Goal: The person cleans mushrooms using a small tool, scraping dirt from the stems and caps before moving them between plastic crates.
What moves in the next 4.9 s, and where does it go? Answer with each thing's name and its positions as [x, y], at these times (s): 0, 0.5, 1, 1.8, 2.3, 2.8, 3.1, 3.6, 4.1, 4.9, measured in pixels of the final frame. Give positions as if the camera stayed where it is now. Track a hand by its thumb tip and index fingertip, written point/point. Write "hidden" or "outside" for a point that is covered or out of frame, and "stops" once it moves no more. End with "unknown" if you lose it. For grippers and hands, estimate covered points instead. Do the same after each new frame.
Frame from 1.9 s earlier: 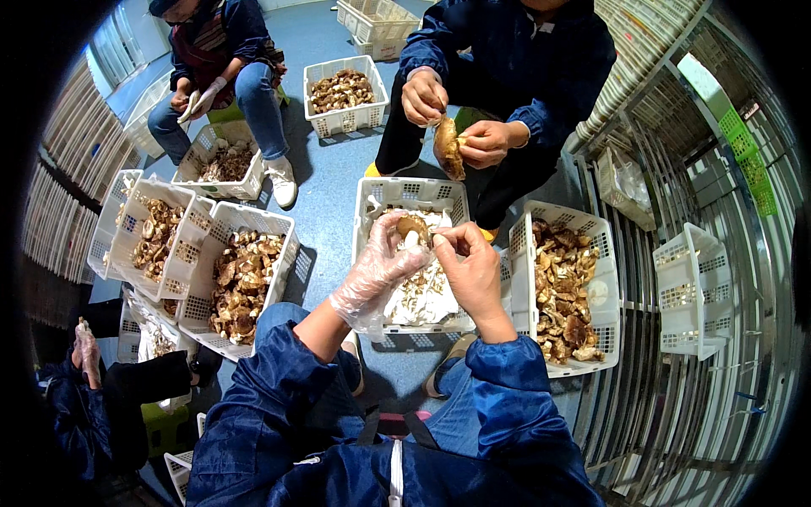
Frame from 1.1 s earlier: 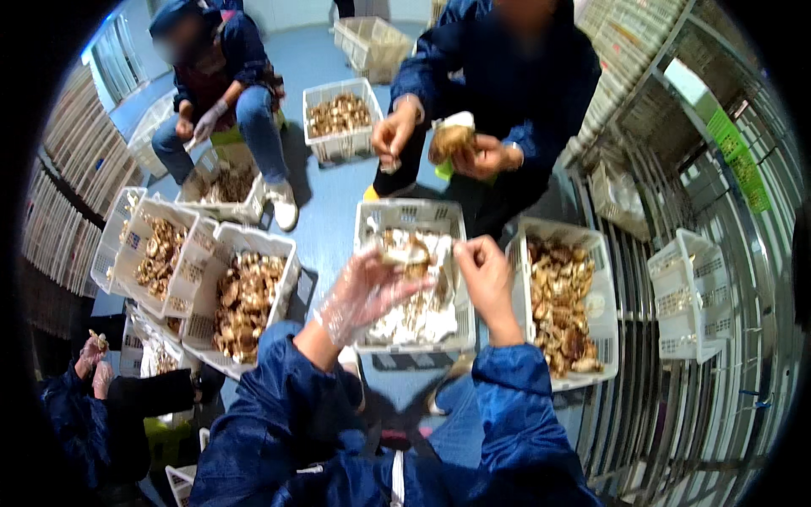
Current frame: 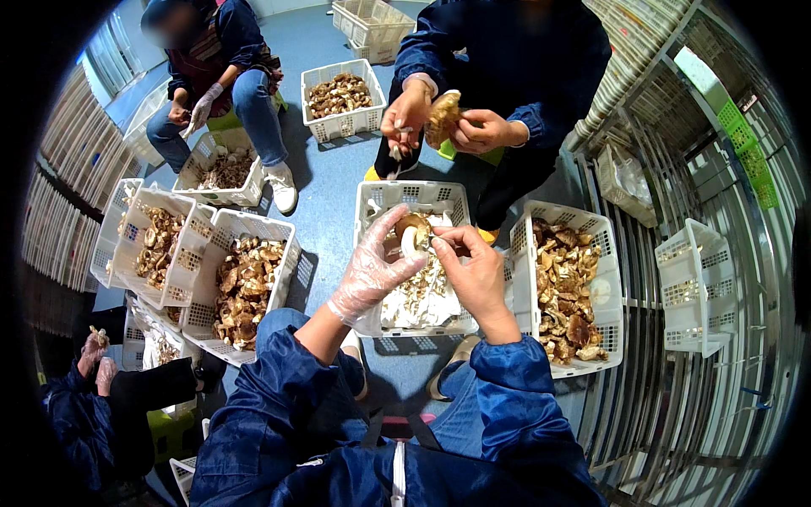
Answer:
small scraping knife: [433, 233] [441, 233] [449, 228] [447, 234] [445, 235] [434, 234] [444, 233] stops
left hand: [424, 260]/[405, 209] [421, 261]/[405, 213] [378, 230]/[410, 219] [402, 241]/[410, 221] [417, 254]/[403, 216] [421, 265]/[400, 213] [423, 266]/[407, 217] [402, 239]/[413, 224] [381, 233]/[410, 221] [412, 247]/[409, 214]
right hand: [437, 242]/[440, 238] [443, 240]/[445, 237] [452, 235]/[453, 234] [454, 235]/[462, 233] [448, 239]/[457, 238] [441, 238]/[445, 236] [447, 236]/[452, 237] [451, 232]/[453, 234] stops

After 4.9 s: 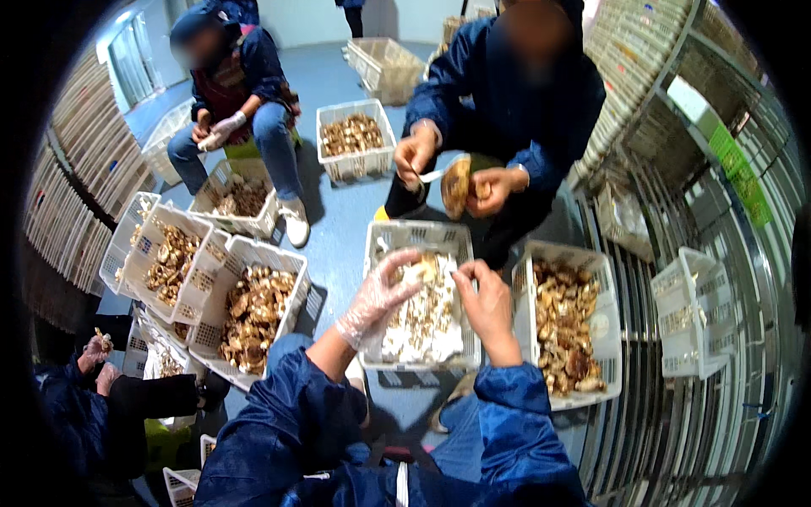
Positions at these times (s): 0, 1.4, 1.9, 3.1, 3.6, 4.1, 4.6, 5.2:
left hand: [421, 284]/[419, 254] [418, 278]/[417, 274] [411, 271]/[419, 259] [413, 276]/[414, 265] [415, 286]/[422, 270] [425, 289]/[419, 275] [409, 276]/[409, 270] [412, 270]/[405, 264]
right hand: [459, 275]/[464, 275] [450, 278]/[453, 279] [462, 277]/[465, 278] [455, 277]/[462, 275] [443, 278]/[447, 280] [454, 276]/[457, 278] [467, 270]/[473, 271] [447, 271]/[454, 269]

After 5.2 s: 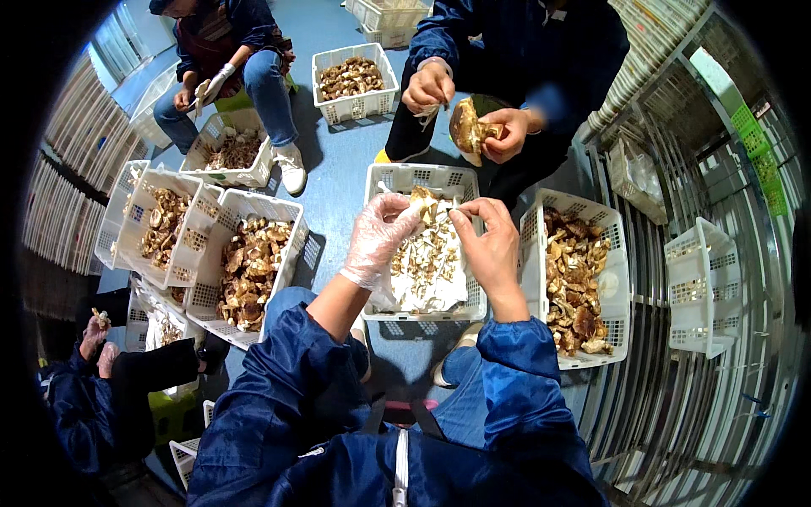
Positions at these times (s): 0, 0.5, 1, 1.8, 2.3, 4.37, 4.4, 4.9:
small brown-and-white mushroom: [419, 205] [427, 204] [423, 203] [436, 210] [429, 210] stops
small scraping knife: [452, 209] [451, 211] [469, 207] [456, 208] [450, 208] [454, 210] [453, 210] [442, 218]
left hand: [417, 214]/[409, 207] [423, 219]/[416, 208] [409, 211]/[416, 199] [426, 218]/[421, 210] [412, 213]/[425, 205] [415, 218]/[425, 219] stops
right hand: [456, 216]/[464, 213] [454, 217]/[459, 215] [471, 213]/[479, 210] [460, 212]/[465, 212] [458, 216]/[461, 211] [459, 221]/[465, 216] [457, 223]/[463, 216] [445, 230]/[448, 223]

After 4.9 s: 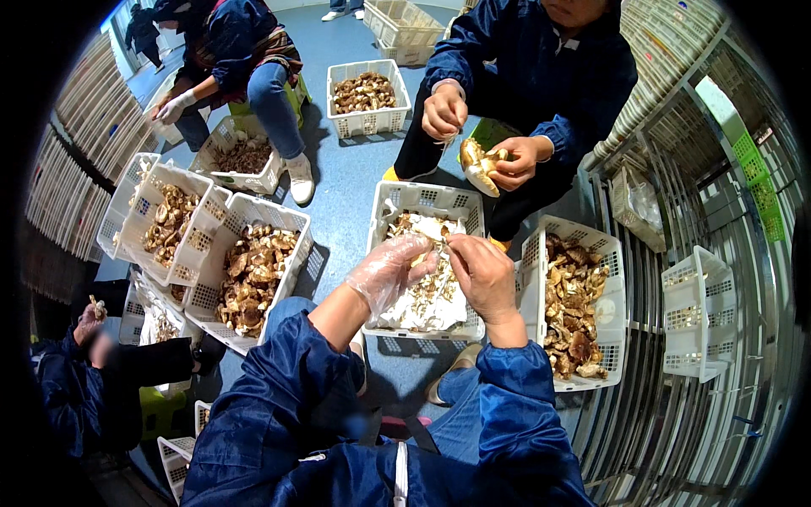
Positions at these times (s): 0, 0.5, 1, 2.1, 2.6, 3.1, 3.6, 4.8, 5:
small brown-and-white mushroom: [432, 232] [435, 239] [442, 229] [437, 238] [439, 240] [445, 258] [438, 237] [443, 239] [437, 230]
small scraping knife: [449, 240] [460, 240] [467, 238] [454, 244] [454, 247] [476, 234] [467, 237] [464, 238] [485, 232]
left hand: [423, 240]/[428, 239] [430, 255]/[428, 259] [434, 243]/[444, 245] [434, 251]/[431, 268] [435, 256]/[428, 271] [437, 267]/[440, 267] [431, 250]/[432, 257] [429, 250]/[426, 241] [428, 243]/[434, 247]
right hand: [451, 251]/[454, 244] [465, 243]/[468, 243] [470, 241]/[476, 237] [458, 251]/[461, 245] [458, 254]/[462, 248] [479, 240]/[484, 238] [471, 242]/[477, 239] [469, 245]/[475, 241] [484, 238]/[490, 238]

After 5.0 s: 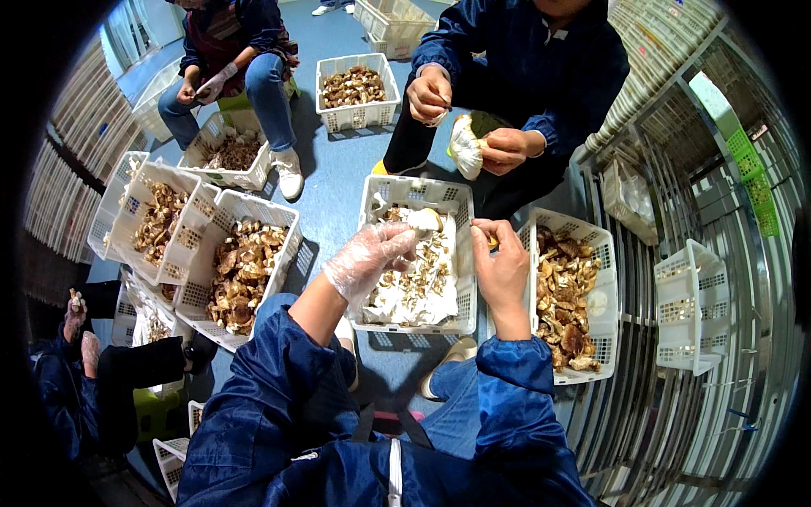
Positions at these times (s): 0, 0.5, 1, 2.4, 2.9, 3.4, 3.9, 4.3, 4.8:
small scraping knife: [473, 224] [442, 228] [448, 230] [458, 217] [452, 228] [441, 225] [454, 225] [462, 224] [448, 235]
left hand: [416, 237]/[422, 241] [423, 241]/[420, 255] [424, 243]/[418, 252] [419, 228]/[427, 228] [417, 227]/[424, 228] [423, 236]/[424, 230] [424, 241]/[425, 235] [416, 248]/[423, 227] [405, 244]/[416, 225]
right hand: [472, 231]/[479, 230] [449, 240]/[455, 236] [451, 238]/[458, 233] [462, 228]/[469, 226] [457, 233]/[463, 230] [444, 240]/[449, 231] [458, 231]/[462, 228] [466, 231]/[472, 229] [453, 243]/[456, 238]

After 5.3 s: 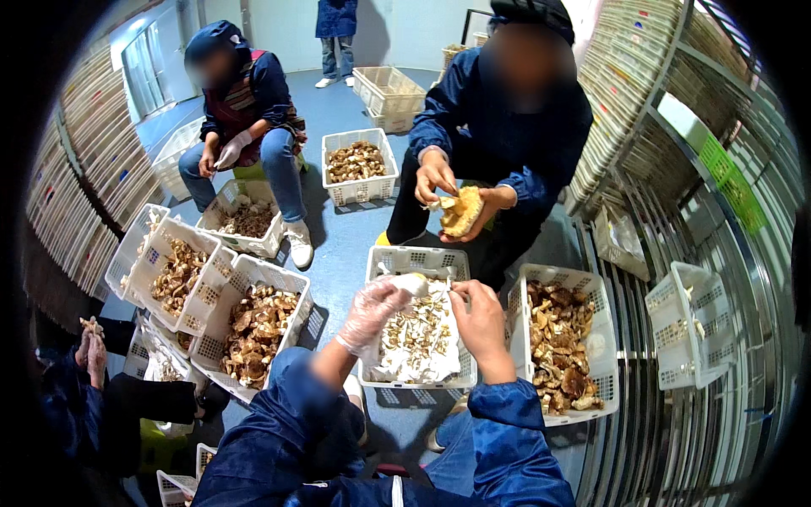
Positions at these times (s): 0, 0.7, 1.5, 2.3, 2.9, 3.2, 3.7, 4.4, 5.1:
small brown-and-white mushroom: [409, 285] [590, 303] hidden hidden hidden hidden hidden hidden hidden
small scraping knife: [451, 286] hidden hidden hidden hidden hidden hidden hidden [434, 309]
brown-capped mushroom with long stem: hidden hidden hidden hidden hidden hidden [537, 318] [573, 290] [412, 254]
left hand: [405, 296]/[410, 292] [588, 299]/[578, 308] [566, 339]/[561, 333] [543, 394]/[546, 391] [537, 381]/[540, 373] [533, 319]/[531, 315] [525, 312]/[524, 309] [553, 287]/[552, 291] [399, 287]/[403, 279]
right hand: [453, 296]/[457, 292] [405, 306]/[407, 290] [344, 354]/[342, 339] [328, 380]/[324, 367] [329, 382]/[324, 369] [332, 380]/[328, 367] [333, 376]/[329, 364] [338, 381]/[334, 369] [436, 317]/[440, 314]

